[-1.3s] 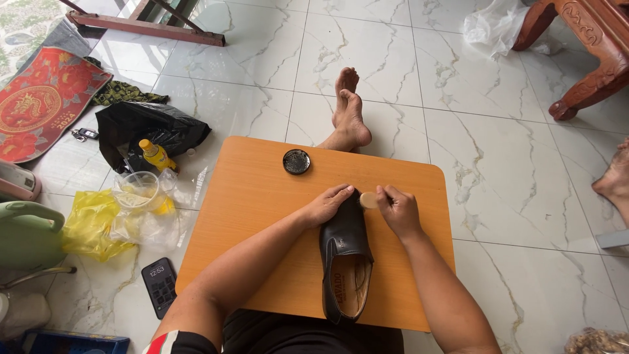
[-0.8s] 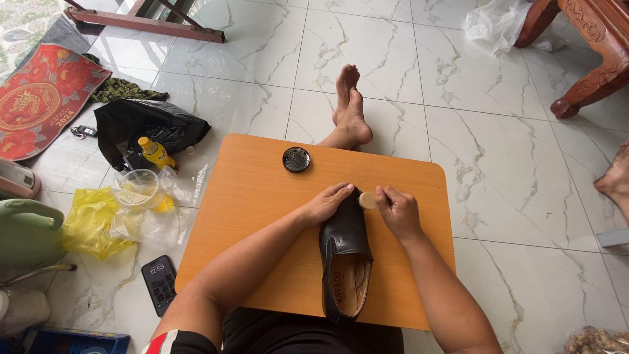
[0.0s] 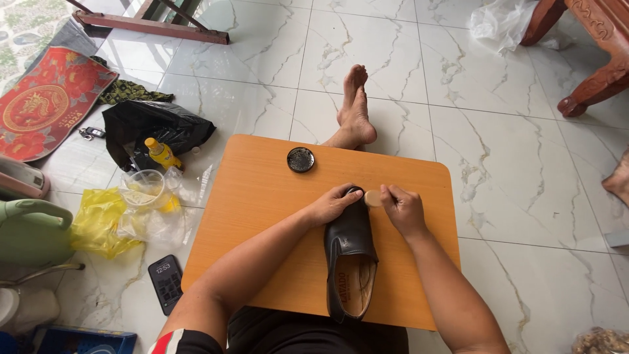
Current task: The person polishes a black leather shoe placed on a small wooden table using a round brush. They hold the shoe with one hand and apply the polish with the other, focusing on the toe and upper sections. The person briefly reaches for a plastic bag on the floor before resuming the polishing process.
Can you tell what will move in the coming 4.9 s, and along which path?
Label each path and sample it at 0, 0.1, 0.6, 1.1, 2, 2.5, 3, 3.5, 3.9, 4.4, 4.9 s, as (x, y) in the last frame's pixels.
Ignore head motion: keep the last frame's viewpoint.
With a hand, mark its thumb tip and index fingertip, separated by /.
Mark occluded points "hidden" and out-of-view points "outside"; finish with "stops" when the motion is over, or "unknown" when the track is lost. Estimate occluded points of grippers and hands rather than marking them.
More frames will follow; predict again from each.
round wooden polish brush: (374, 198) (371, 199) (350, 223) (367, 214) (373, 201) (373, 200) (372, 201) (354, 220) (370, 200) stops
left hand: (362, 190)/(360, 198) (362, 193)/(361, 198) (360, 190)/(358, 197) (359, 186)/(361, 195) (359, 190)/(361, 196) (359, 189)/(361, 196) (358, 189)/(360, 197) (357, 188)/(360, 196) (358, 189)/(359, 196) (362, 203)/(362, 197) (359, 204)/(361, 197)
right hand: (382, 188)/(388, 206) (382, 191)/(388, 209) (352, 209)/(369, 224) (372, 204)/(377, 218) (377, 190)/(387, 207) (379, 189)/(380, 201) (376, 191)/(378, 203) (357, 206)/(366, 221) (377, 189)/(381, 201) stops

